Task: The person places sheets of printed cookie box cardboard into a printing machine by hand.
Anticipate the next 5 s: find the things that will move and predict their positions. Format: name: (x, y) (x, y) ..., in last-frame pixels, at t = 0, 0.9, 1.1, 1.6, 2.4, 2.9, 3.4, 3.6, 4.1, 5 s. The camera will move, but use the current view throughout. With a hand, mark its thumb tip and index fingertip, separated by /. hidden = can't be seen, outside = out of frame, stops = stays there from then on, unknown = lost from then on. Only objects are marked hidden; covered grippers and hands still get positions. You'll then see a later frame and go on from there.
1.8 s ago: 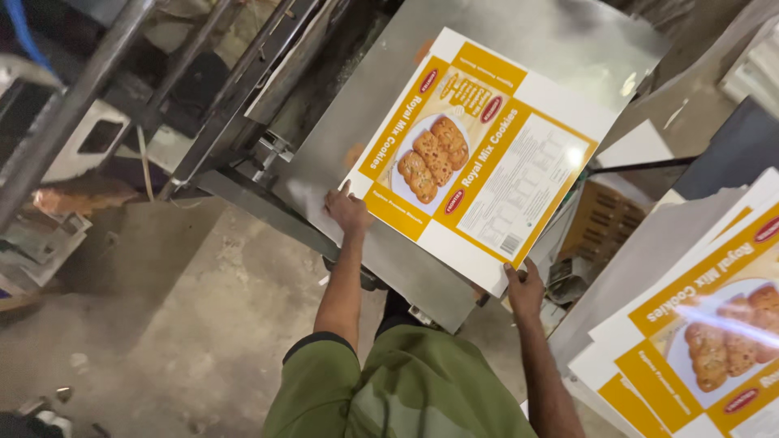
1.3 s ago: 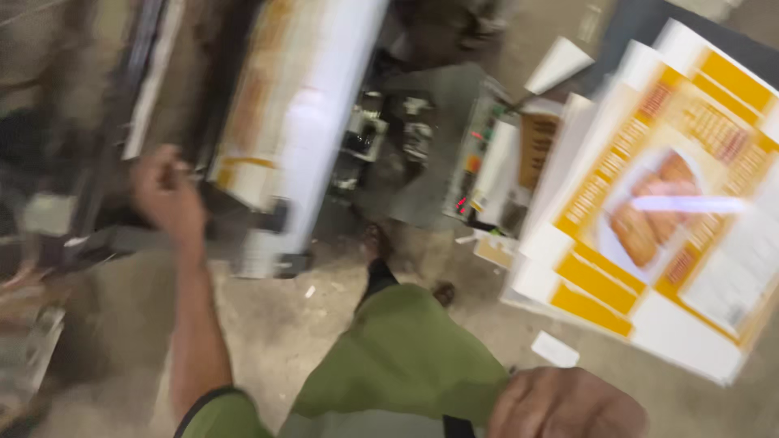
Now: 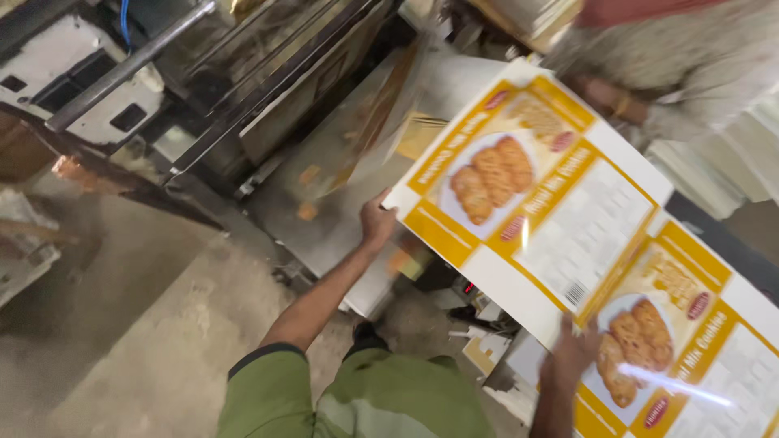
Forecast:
printed cookie box sheet: (529, 201) hidden hidden hidden (467, 55) hidden hidden hidden hidden hidden
printed cookie box sheet: (682, 359) (682, 359) (659, 334) (597, 244) (482, 194) (428, 175) hidden hidden hidden hidden
printed cookie box sheet: hidden hidden hidden hidden (667, 311) (667, 311) (716, 313) (748, 326) (693, 278) (444, 160)
left hand: (397, 206)/(394, 187) (307, 135)/(312, 126) (449, 206)/(452, 192) (556, 308)/(564, 278) (376, 210)/(377, 197) (335, 186)/(335, 178) (546, 276)/(539, 258) (580, 316)/(580, 282) (555, 236)/(562, 202) (340, 179)/(332, 170)
right hand: (567, 314)/(583, 309) (548, 311)/(571, 296) (663, 417)/outside (630, 387)/(644, 386) (525, 261)/(539, 254) (488, 244)/(498, 230) (696, 424)/outside (669, 421)/outside (698, 422)/(701, 408) (496, 239)/(504, 228)

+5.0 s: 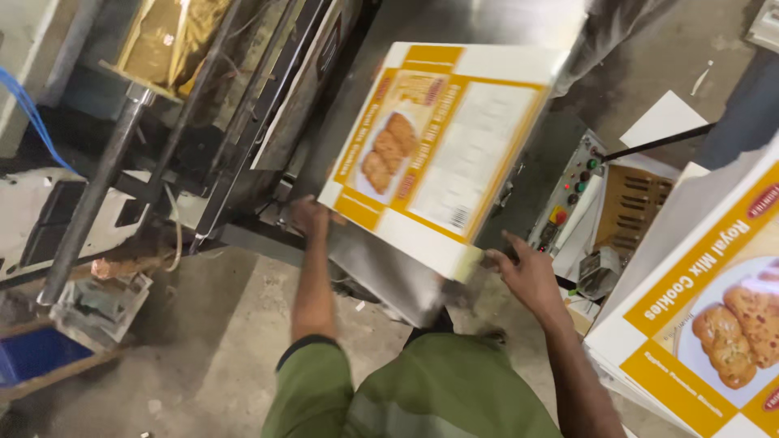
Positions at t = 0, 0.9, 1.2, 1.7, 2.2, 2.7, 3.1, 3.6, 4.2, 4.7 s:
printed cookie box sheet: (718, 316) (683, 216) (694, 195) (490, 142) (451, 141) hidden hidden hidden hidden hidden
printed cookie box sheet: hidden hidden outside outside outside (746, 232) outside (626, 155) (485, 138) (469, 132)
printed cookie box sheet: hidden hidden hidden hidden hidden hidden hidden outside outside (778, 241)
left hand: (323, 199)/(313, 192) (626, 313)/(632, 283) (586, 256)/(592, 213) (375, 204)/(373, 191) (339, 184)/(336, 179) (544, 245)/(535, 223) (665, 298)/(664, 265) (446, 198)/(443, 177) (362, 189)/(360, 179) (429, 164)/(437, 155)
right hand: (497, 258)/(507, 238) outside outside (548, 233)/(570, 221) (525, 245)/(535, 225) (747, 391)/outside outside (695, 307)/(717, 293) (529, 229)/(541, 220) (776, 354)/outside

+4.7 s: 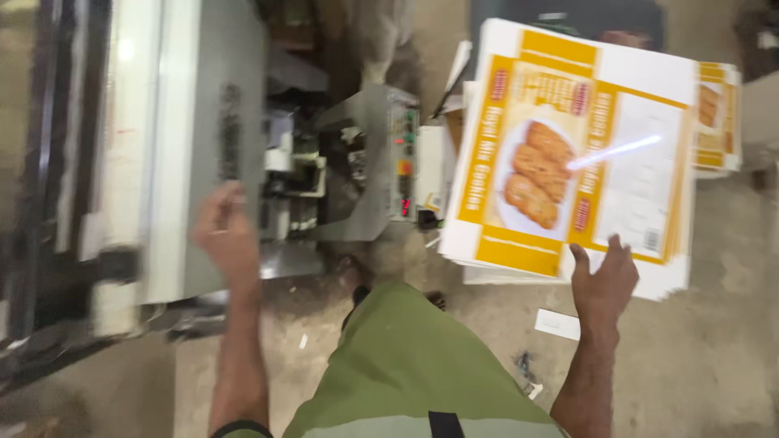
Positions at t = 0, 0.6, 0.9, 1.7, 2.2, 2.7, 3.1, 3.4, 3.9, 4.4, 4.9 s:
printed cookie box sheet: (282, 157) (227, 162) (177, 166) hidden hidden hidden hidden hidden hidden hidden hidden
printed cookie box sheet: (572, 156) (552, 164) (501, 126) (316, 155) hidden hidden hidden (220, 75) hidden hidden hidden
printed cookie box sheet: hidden hidden (599, 198) (599, 198) (599, 198) (554, 149) (556, 153) (410, 137) (316, 157) (293, 156) (264, 154)
printed cookie box sheet: hidden hidden hidden hidden hidden hidden (569, 174) (569, 174) (569, 174) (569, 174) (614, 158)
left hand: (242, 202)/(245, 192) (472, 237)/(465, 211) (368, 200)/(358, 168) (215, 235)/(211, 227) (282, 194)/(282, 185) (462, 238)/(440, 206) (439, 201)/(428, 168) (294, 217)/(291, 201) (229, 256)/(220, 251) (283, 194)/(282, 182) (474, 204)/(468, 176)
right hand: (574, 248)/(616, 237) (633, 297)/(675, 295) (600, 267)/(606, 247) (371, 221)/(378, 210) (572, 240)/(613, 227) (600, 278)/(624, 268) (617, 262)/(621, 252) (469, 202)/(490, 187) (374, 216)/(383, 208) (589, 229)/(619, 218) (631, 272)/(664, 264)

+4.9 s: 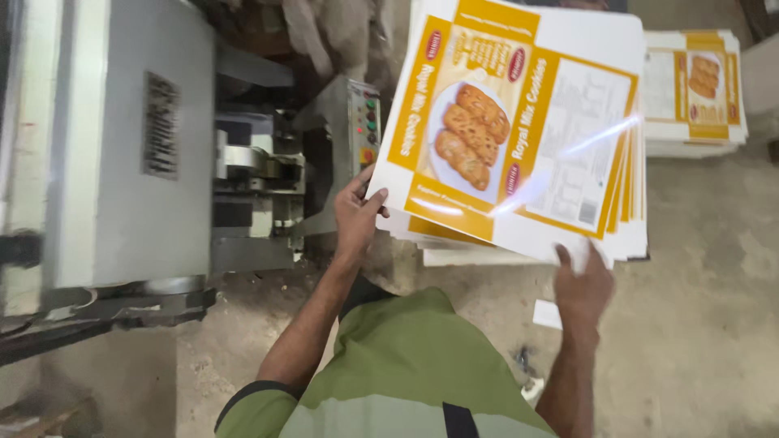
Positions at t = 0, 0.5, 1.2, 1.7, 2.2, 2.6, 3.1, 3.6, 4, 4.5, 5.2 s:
printed cookie box sheet: (207, 158) (164, 157) hidden hidden hidden hidden hidden hidden hidden hidden hidden
printed cookie box sheet: (511, 131) (344, 98) (236, 142) (215, 149) (192, 157) (171, 164) hidden hidden hidden hidden hidden
printed cookie box sheet: hidden (518, 165) (518, 165) (524, 116) (508, 117) (400, 92) (304, 128) (154, 117) hidden hidden hidden
printed cookie box sheet: hidden hidden hidden hidden hidden (577, 148) (577, 148) (577, 148) (527, 122) (533, 132) (340, 143)
left hand: (387, 188)/(382, 162) (245, 197)/(238, 181) (175, 229)/(169, 234) (305, 184)/(304, 173) (400, 177)/(390, 151) (276, 176)/(267, 158) (223, 220)/(215, 211) (99, 191)/(101, 179) (397, 185)/(383, 171) (436, 180)/(432, 157) (241, 222)/(233, 210)
right hand: (561, 249)/(593, 239) (442, 195)/(454, 178) (312, 208)/(317, 196) (548, 221)/(588, 209) (585, 240)/(628, 234) (497, 184)/(508, 170) (370, 194)/(381, 180) (348, 170)/(353, 146) (541, 219)/(574, 209) (587, 234)/(630, 226) (387, 185)/(401, 169)

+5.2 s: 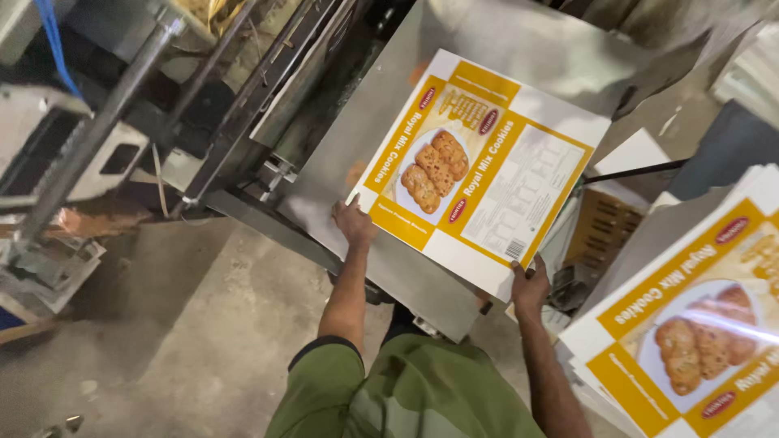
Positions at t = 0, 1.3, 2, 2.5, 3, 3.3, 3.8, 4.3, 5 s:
printed cookie box sheet: (477, 174) hidden (431, 47) hidden hidden hidden hidden hidden hidden
printed cookie box sheet: (706, 335) (746, 312) (509, 172) (454, 152) (442, 154) (431, 156) (404, 160) hidden hidden
printed cookie box sheet: hidden hidden (721, 348) (721, 348) (752, 289) outside (749, 301) (495, 164) hidden
left hand: (359, 207)/(358, 193) (594, 304)/(596, 280) (380, 199)/(381, 184) (340, 183)/(338, 178) (517, 233)/(518, 218) (596, 322)/(601, 291) (538, 235)/(537, 197) (372, 199)/(369, 184) (440, 126)/(450, 118)
right hand: (517, 266)/(538, 258) outside (543, 268)/(565, 255) (498, 250)/(506, 237) (718, 409)/(776, 436) (688, 414)/(728, 428) (719, 429)/(728, 411) (526, 263)/(543, 254) (702, 374)/(757, 387)

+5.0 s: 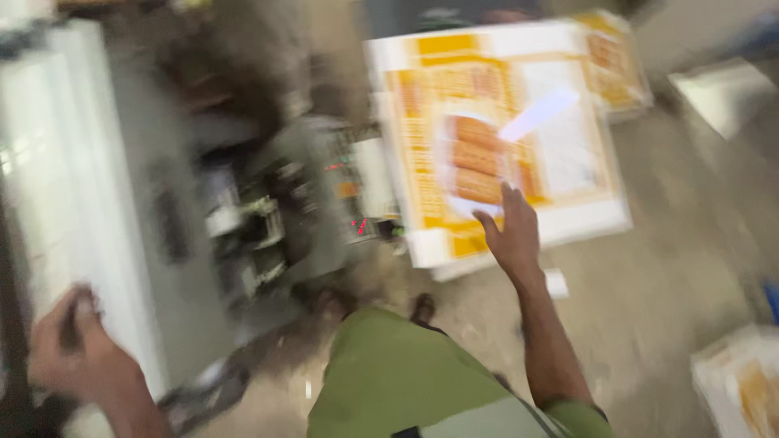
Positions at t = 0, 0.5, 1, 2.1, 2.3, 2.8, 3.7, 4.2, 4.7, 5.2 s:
printed cookie box sheet: (499, 144) (385, 139) (388, 140) hidden hidden hidden hidden hidden hidden hidden
printed cookie box sheet: hidden hidden (543, 157) (543, 157) (508, 129) (462, 119) (239, 194) (118, 254) hidden hidden
printed cookie box sheet: hidden hidden hidden hidden hidden hidden (448, 143) (448, 143) (444, 98) (434, 120)
left hand: (95, 312)/(93, 298) (394, 281)/(372, 269) (284, 281)/(261, 261) (123, 298)/(121, 286) (247, 243)/(242, 233) (391, 240)/(376, 226) (204, 312)/(188, 305) (96, 344)/(88, 337) (384, 220)/(361, 208) (338, 198)/(316, 177)
right hand: (476, 212)/(503, 185) (469, 236)/(489, 209) (513, 215)/(506, 202) (423, 241)/(427, 206) (502, 203)/(541, 182) (480, 209)/(497, 188) (334, 233)/(338, 213) (301, 253)/(295, 225) (495, 194)/(522, 174) (536, 186)/(541, 170)

